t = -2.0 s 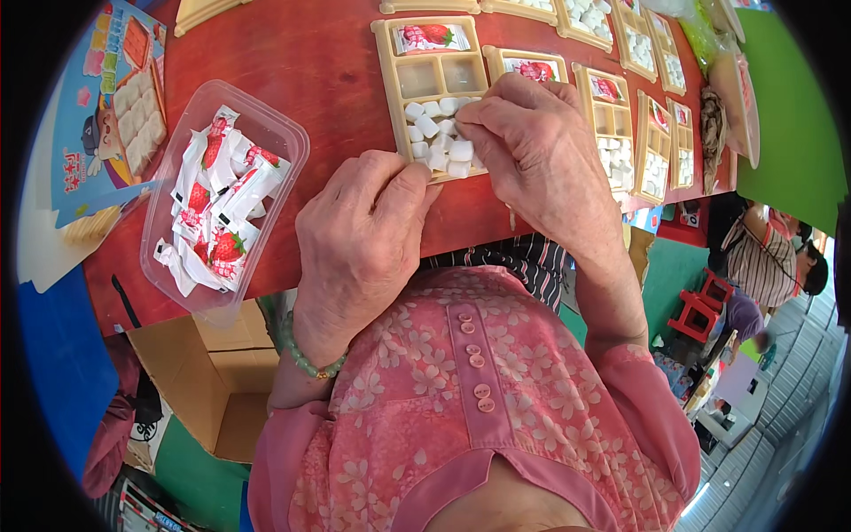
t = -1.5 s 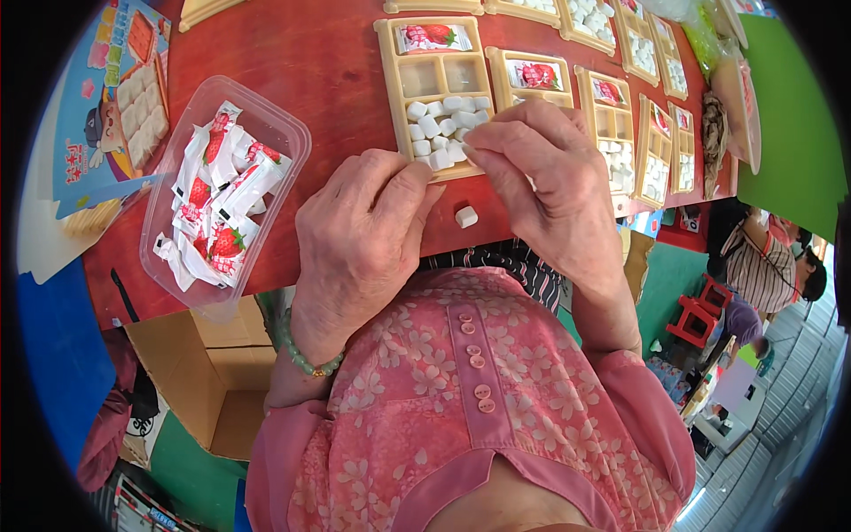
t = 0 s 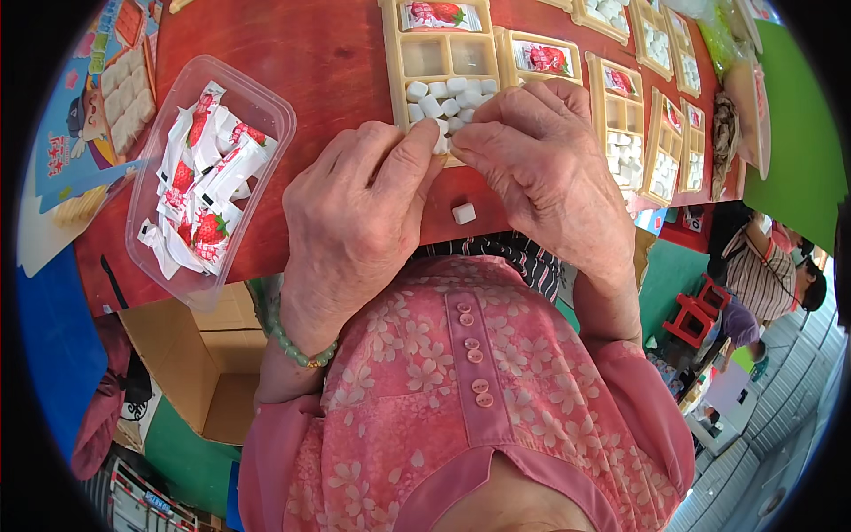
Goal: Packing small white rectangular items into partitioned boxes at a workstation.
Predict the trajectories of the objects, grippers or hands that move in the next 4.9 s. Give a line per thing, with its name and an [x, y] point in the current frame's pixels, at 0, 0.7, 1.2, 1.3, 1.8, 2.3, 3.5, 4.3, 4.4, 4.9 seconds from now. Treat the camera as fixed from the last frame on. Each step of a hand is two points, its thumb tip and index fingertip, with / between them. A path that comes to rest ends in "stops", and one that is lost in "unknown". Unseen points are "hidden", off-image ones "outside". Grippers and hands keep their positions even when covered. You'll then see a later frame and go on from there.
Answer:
white marshmallow piece: [464, 213] [455, 151] [448, 109] [448, 108] hidden hidden hidden hidden hidden hidden
white marshmallow piece: [440, 142] [409, 146] [443, 173] [446, 173] [447, 174] [448, 170] [429, 164] hidden hidden hidden
left hand: [423, 165]/[430, 131] [399, 161]/[398, 132] [424, 187]/[435, 162] [429, 185]/[440, 163] [433, 185]/[443, 164] [434, 182]/[444, 160] [417, 181]/[419, 156] [416, 172]/[421, 154] [416, 172]/[421, 155] [405, 185]/[421, 153]
right hand: [479, 163]/[467, 138] [475, 232]/[467, 212] [471, 125]/[464, 107] [468, 127]/[461, 108] [466, 134]/[456, 109] [477, 146]/[452, 117] [454, 175]/[445, 144] [456, 119]/[449, 103] [455, 120]/[444, 104] [451, 144]/[421, 120]

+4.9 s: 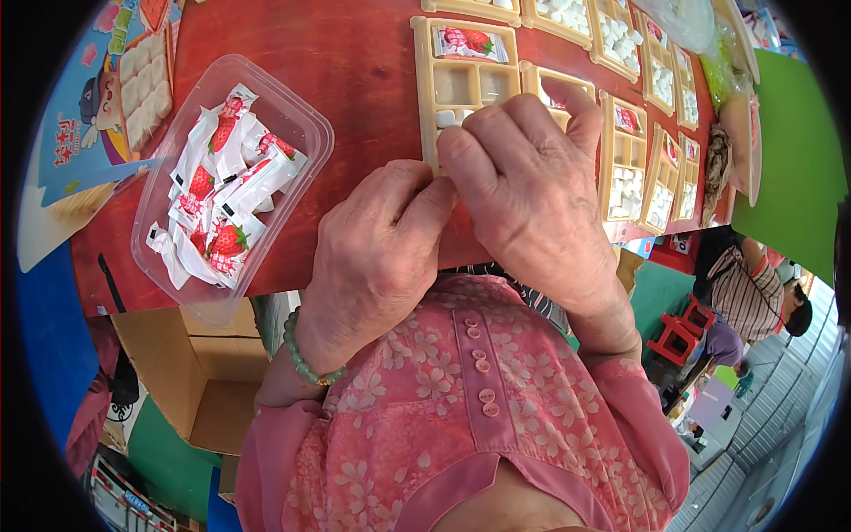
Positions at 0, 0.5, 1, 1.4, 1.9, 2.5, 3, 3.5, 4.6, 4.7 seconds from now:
left hand: [427, 209]/[449, 181] [441, 202]/[453, 186] [439, 198]/[449, 183] [437, 197]/[444, 176] [433, 196]/[443, 173] [437, 194]/[447, 175] [440, 195]/[445, 176] [430, 179]/[441, 120] [435, 179]/[447, 141] [436, 177]/[445, 139]
right hand: [473, 173]/[451, 148] [506, 171]/[494, 123] [455, 255]/[463, 121] [465, 225]/[486, 101] [460, 221]/[476, 110] [459, 216]/[470, 115] [457, 223]/[465, 126] [440, 235]/[445, 119] [471, 249]/[507, 114] [461, 250]/[487, 116]

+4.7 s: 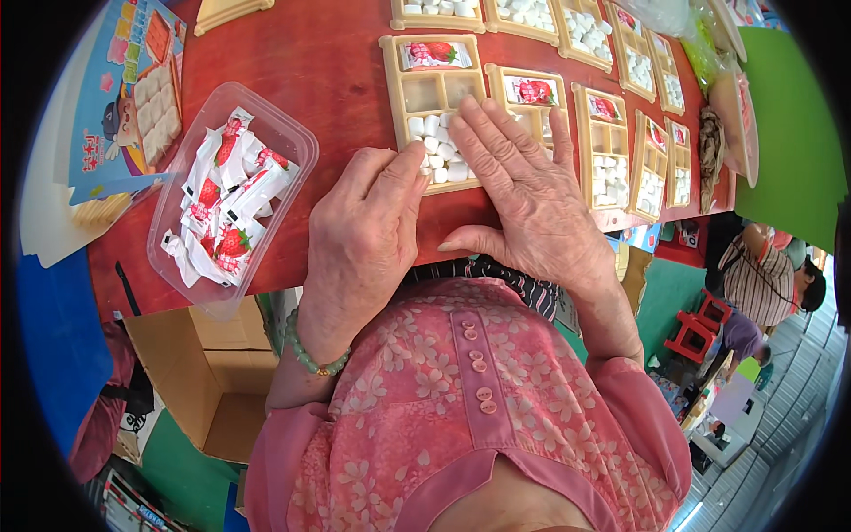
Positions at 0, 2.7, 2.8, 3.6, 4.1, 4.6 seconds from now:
white marshmallow piece: hidden outside outside outside [541, 93] [596, 177]
left hand: [418, 181]/[421, 145] [390, 63]/[403, 12] [389, 64]/[403, 12] [393, 43]/[402, 12] [390, 46]/[397, 14] [395, 40]/[396, 10]
right hand: [449, 249]/[461, 120] outside [442, 0]/outside [476, 7]/[487, 9] [590, 86]/[590, 82] [600, 181]/[603, 179]

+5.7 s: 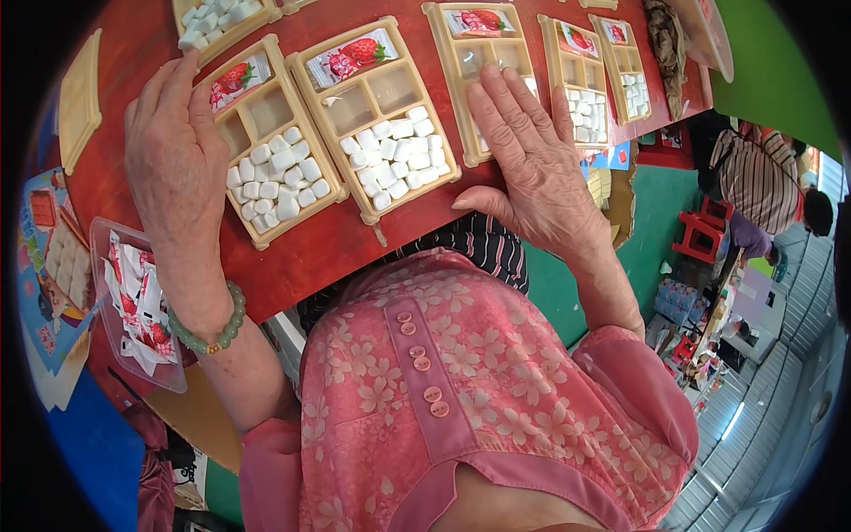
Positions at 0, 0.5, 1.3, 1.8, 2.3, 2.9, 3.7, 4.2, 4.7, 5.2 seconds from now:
left hand: [197, 85]/[190, 54] [206, 103]/[197, 61] [216, 103]/[195, 55] [218, 101]/[188, 50] [226, 107]/[201, 54] [227, 106]/[201, 58] [211, 115]/[193, 57] [225, 106]/[205, 54] [228, 107]/[209, 58] [232, 110]/[209, 56]
right hand: [449, 212]/[468, 86] [458, 209]/[491, 88] [277, 90]/[241, 7] unknown

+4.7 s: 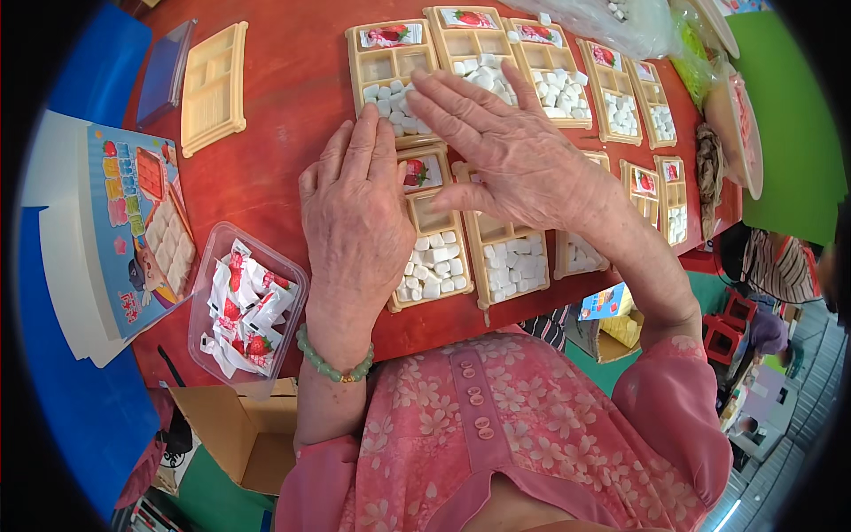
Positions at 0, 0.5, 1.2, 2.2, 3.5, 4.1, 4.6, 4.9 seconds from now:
left hand: [387, 175]/[380, 124] [389, 178]/[380, 123] [389, 174]/[377, 124] [372, 171]/[354, 121] [451, 131]/[460, 77] [453, 131]/[462, 88] [457, 103]/[456, 90] [451, 101]/[445, 93]

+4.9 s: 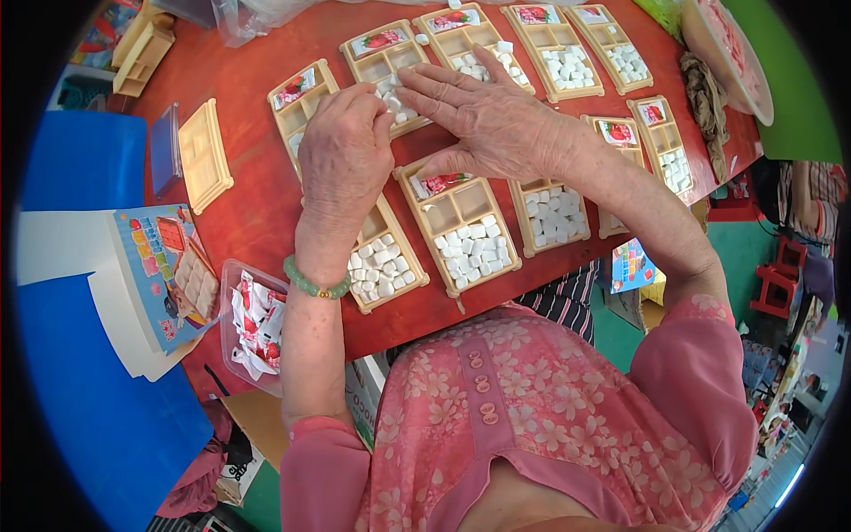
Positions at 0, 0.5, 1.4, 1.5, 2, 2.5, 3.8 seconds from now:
white marshmallow piece: hidden [372, 112] hidden hidden hidden [419, 80] [421, 108]
left hand: [384, 114]/[378, 110] [365, 112]/[362, 114] [381, 148]/[385, 137] [383, 150]/[388, 136] [398, 118]/[408, 106] [391, 47]/[428, 58] [444, 106]/[441, 99]
right hand: [425, 171]/[403, 86] [424, 177]/[393, 94] [429, 185]/[408, 95] [426, 188]/[407, 99] [482, 84]/[467, 42] [497, 45]/[491, 35] [487, 137]/[474, 57]

